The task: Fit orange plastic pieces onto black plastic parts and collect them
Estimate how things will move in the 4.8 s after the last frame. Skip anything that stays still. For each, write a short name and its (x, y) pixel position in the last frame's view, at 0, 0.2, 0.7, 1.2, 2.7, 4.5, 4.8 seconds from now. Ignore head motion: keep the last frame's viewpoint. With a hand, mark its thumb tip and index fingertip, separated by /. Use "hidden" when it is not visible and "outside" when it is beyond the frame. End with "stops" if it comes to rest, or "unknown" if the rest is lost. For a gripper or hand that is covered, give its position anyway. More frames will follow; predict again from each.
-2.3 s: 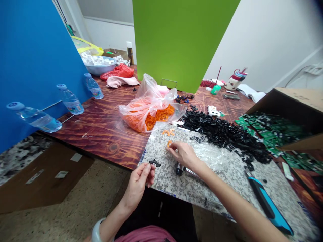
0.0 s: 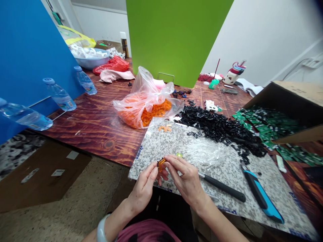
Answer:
black plastic part: (161, 161) (161, 162) (161, 164) (163, 169) (176, 194) hidden hidden
orange plastic piece: (161, 164) (162, 165) (161, 166) (162, 172) (178, 197) hidden hidden
left hand: (158, 168)/(166, 170) (158, 169)/(166, 172) (160, 171)/(164, 179) (161, 176)/(163, 186) (173, 199)/(179, 206) (163, 192)/(170, 190) (173, 180)/(179, 180)
right hand: (169, 164)/(162, 158) (169, 165)/(161, 159) (168, 169)/(161, 165) (166, 174)/(161, 172) (180, 200)/(175, 197) (208, 123)/(208, 125) (213, 130)/(212, 141)

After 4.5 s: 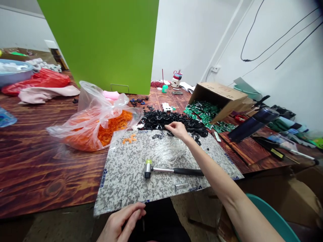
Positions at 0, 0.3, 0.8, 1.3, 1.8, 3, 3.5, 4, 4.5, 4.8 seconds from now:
black plastic part: hidden (166, 139) (153, 183) (150, 180) (149, 176) (151, 180) (147, 180) (145, 186) (144, 194) (144, 201)
small clear plastic strip: hidden hidden hidden hidden (186, 155) (149, 190) (146, 190) (150, 187) hidden hidden
left hand: (138, 212)/(146, 205) (144, 193)/(151, 190) (156, 184)/(160, 186) (148, 179)/(153, 181) (148, 176)/(153, 175) (149, 183)/(157, 186) (144, 182)/(152, 182) (145, 188)/(148, 203) (145, 196)/(146, 215) (147, 199)/(150, 214)
right hand: (166, 125)/(167, 126) (166, 131)/(169, 140) (151, 178)/(150, 186) (188, 151)/(189, 152) (187, 155)/(189, 161) (152, 189)/(152, 198) (148, 196)/(148, 192) (151, 190)/(152, 190) (151, 197)/(149, 197) (151, 207)/(155, 202)

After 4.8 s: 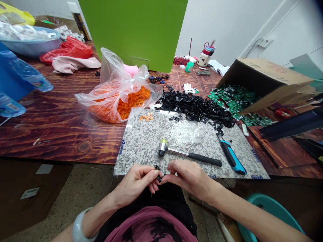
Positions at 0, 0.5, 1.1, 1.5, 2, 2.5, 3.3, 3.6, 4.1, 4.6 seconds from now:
black plastic part: (158, 173) (161, 169) (162, 166) (162, 161) (161, 157) (162, 157) (161, 155) (160, 157) stops
left hand: (161, 172)/(162, 185) (161, 167)/(164, 173) (159, 166)/(164, 170) (159, 161)/(166, 162) (161, 161)/(162, 178) (161, 160)/(166, 163) (162, 161)/(164, 172) (161, 159)/(162, 166) (161, 159)/(164, 163) (160, 160)/(163, 166)
right hand: (165, 180)/(168, 176) (166, 178)/(170, 177) (161, 174)/(165, 168) (161, 168)/(164, 171) (163, 159)/(164, 166) (165, 160)/(165, 164) (165, 157)/(165, 162) (165, 161)/(164, 155) (167, 158)/(164, 156) (167, 158)/(164, 156)

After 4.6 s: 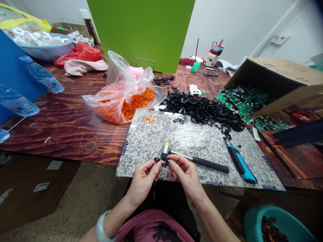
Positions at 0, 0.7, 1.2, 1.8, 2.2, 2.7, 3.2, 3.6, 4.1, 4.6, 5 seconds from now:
black plastic part: (161, 162) (161, 165) (162, 159) (160, 166) (150, 160) (141, 153) (143, 153) (146, 155) (150, 154) (153, 153) (152, 156)
orange plastic piece: hidden hidden hidden hidden hidden (149, 120) (157, 131) (150, 155) (152, 156) (152, 156) (153, 158)
left hand: (162, 163)/(165, 170) (160, 162)/(165, 165) (164, 165)/(166, 156) (161, 171)/(161, 182) (151, 164)/(152, 176) (133, 150)/(143, 161) (130, 149)/(145, 160) (138, 152)/(151, 162) (150, 159)/(153, 168) (153, 159)/(153, 170) (154, 161)/(155, 172)
right hand: (170, 162)/(166, 159) (168, 164)/(165, 162) (167, 164)/(164, 161) (165, 165)/(161, 166) (154, 159)/(154, 166) (151, 122)/(153, 120) (159, 133)/(160, 136) (157, 154)/(150, 152) (158, 156)/(152, 152) (158, 157)/(153, 149) (159, 158)/(155, 156)

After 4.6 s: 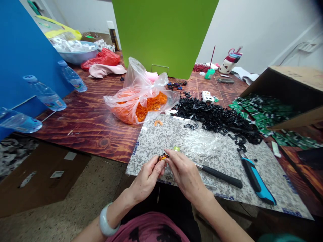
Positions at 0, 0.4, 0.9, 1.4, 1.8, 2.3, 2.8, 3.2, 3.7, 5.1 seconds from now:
black plastic part: (164, 155) (163, 158) (165, 160) (166, 166) (167, 168) (167, 173) (165, 174) (165, 175) (166, 177) (164, 182)
orange plastic piece: (163, 158) (164, 160) (165, 163) (166, 169) (167, 171) (166, 175) (165, 177) (165, 177) (166, 180) (162, 179)
left hand: (164, 161)/(163, 172) (165, 163)/(165, 174) (165, 166)/(166, 175) (167, 172)/(165, 183) (167, 174)/(165, 185) (166, 179)/(165, 190) (164, 181)/(164, 191) (164, 182)/(163, 193) (165, 183)/(162, 195) (161, 183)/(163, 191)
right hand: (168, 160)/(164, 151) (169, 160)/(166, 159) (171, 163)/(168, 162) (170, 168)/(168, 167) (170, 170)/(168, 171) (170, 175)/(168, 177) (167, 178)/(166, 179) (169, 177)/(168, 180) (170, 181)/(170, 183) (190, 164)/(190, 162)

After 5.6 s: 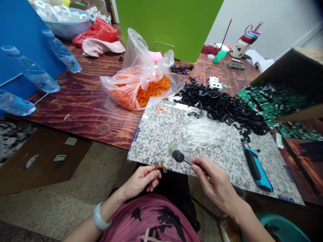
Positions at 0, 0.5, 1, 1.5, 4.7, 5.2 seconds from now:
orange plastic piece: (160, 167) (158, 167) (160, 171) (162, 175) hidden hidden
small mallet with black handle: (201, 168) (196, 186) (186, 182) (214, 160) hidden hidden
left hand: (161, 172)/(160, 180) (160, 172)/(158, 181) (160, 173)/(158, 181) (162, 179)/(161, 188) unknown
right hand: (194, 168)/(190, 165) (191, 187)/(184, 182) (182, 182)/(177, 182) (200, 157)/(197, 153) unknown

